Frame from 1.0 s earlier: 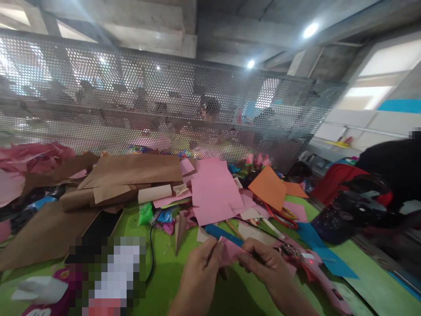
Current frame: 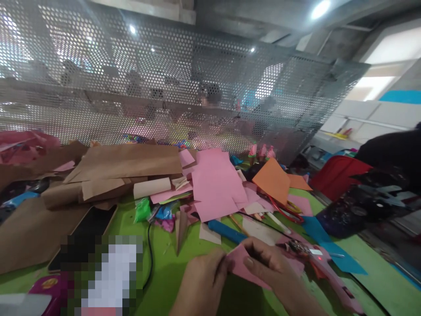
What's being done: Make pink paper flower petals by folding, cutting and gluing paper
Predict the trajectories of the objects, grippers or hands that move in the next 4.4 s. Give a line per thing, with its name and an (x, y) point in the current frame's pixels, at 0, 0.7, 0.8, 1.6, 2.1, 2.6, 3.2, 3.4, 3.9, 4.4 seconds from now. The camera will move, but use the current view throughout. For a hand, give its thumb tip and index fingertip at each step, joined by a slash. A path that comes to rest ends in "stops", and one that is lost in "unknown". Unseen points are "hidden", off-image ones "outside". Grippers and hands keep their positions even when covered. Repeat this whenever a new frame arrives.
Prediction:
small folded pink paper triangle: (242, 262) (240, 256) (239, 257) (232, 243) (234, 238) (229, 248) (230, 250) (230, 252) (238, 245) (237, 254)
left hand: (227, 258)/(225, 277) (226, 254)/(222, 269) (227, 258)/(221, 270) (220, 244)/(217, 263) (218, 238)/(215, 257) (228, 251)/(224, 264) (233, 261)/(230, 267) (236, 261)/(232, 269) (235, 252)/(225, 267) (238, 259)/(236, 269)
right hand: (242, 252)/(242, 259) (242, 250)/(245, 261) (242, 252)/(245, 264) (248, 243)/(253, 260) (252, 239)/(255, 255) (244, 247)/(249, 264) (243, 249)/(247, 265) (242, 249)/(246, 264) (248, 244)/(251, 253) (242, 255)/(244, 265)

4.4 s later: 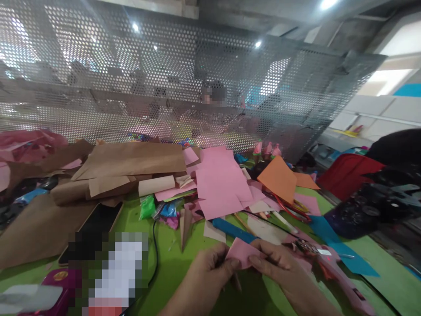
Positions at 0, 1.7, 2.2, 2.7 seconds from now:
small folded pink paper triangle: (242, 253) (193, 239) stops
right hand: (248, 254)/(249, 264) (213, 228)/(206, 215) (179, 286)/(166, 272) unknown

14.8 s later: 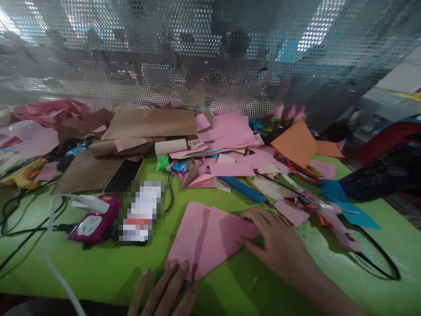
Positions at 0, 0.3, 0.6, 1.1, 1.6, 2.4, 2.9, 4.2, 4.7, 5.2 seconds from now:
large pink paper sheet: (209, 237) (209, 232) (214, 233) (224, 221) (231, 197) (241, 239) (243, 266) (227, 234) (229, 232) (230, 231)
right hand: (242, 236)/(240, 218) (238, 243)/(237, 218) (244, 245)/(249, 234) (251, 243)/(245, 223) (303, 259)/(289, 248) (280, 219)/(263, 198) (287, 251)/(263, 248) (264, 237)/(259, 239) (261, 233)/(262, 236) (259, 233)/(263, 237)

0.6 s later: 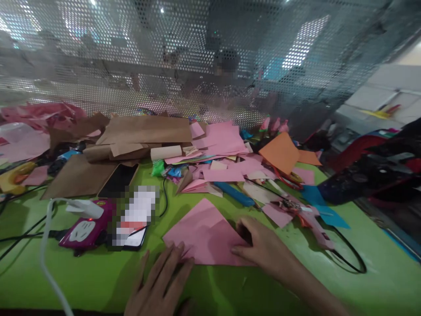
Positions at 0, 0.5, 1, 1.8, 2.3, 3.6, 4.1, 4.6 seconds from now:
large pink paper sheet: (207, 235) (216, 223) (222, 201) (231, 239) (233, 266) (218, 236) (221, 234) (221, 234)
left hand: (174, 282)/(193, 258) (212, 235)/(208, 224) (212, 196)/(212, 198) (224, 209)/(225, 217) (243, 237)/(259, 221) (203, 261)/(209, 255) (202, 248)/(203, 251) (198, 243)/(201, 243)
right hand: (235, 246)/(239, 235) (240, 241)/(235, 224) (284, 255)/(273, 246) (265, 220)/(251, 201) (272, 250)/(251, 248) (252, 238)/(248, 240) (249, 235)/(251, 237) (248, 234)/(252, 238)

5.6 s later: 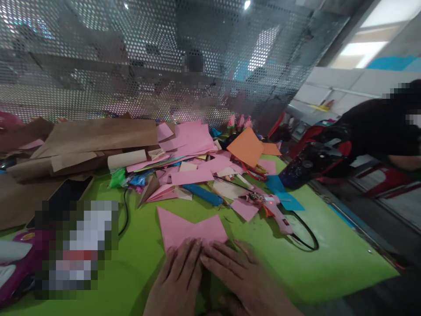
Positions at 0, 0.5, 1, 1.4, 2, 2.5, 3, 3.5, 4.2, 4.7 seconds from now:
large pink paper sheet: (191, 234) (190, 237) (191, 235) (195, 233) (192, 240) (187, 247) (189, 244) (184, 243) stops
blue utility knife: (203, 194) (203, 194) (203, 194) (200, 192) (238, 212) (264, 248) (268, 260) (265, 267) (265, 277) (247, 283)
left hand: (207, 295)/(205, 252) (178, 290)/(188, 259) (191, 283)/(197, 253) (202, 256)/(204, 225) (186, 260)/(202, 226) (176, 266)/(199, 236) (185, 253)/(199, 229) (199, 273)/(217, 248) (206, 283)/(217, 248) (213, 281)/(217, 243)
right hand: (221, 298)/(204, 257) (232, 267)/(216, 245) (224, 239)/(213, 229) (207, 199)/(200, 189) (251, 223)/(236, 202) (284, 263)/(254, 239) (290, 272)/(254, 248) (269, 274)/(249, 251) (267, 282)/(249, 262) (255, 290)/(236, 266)

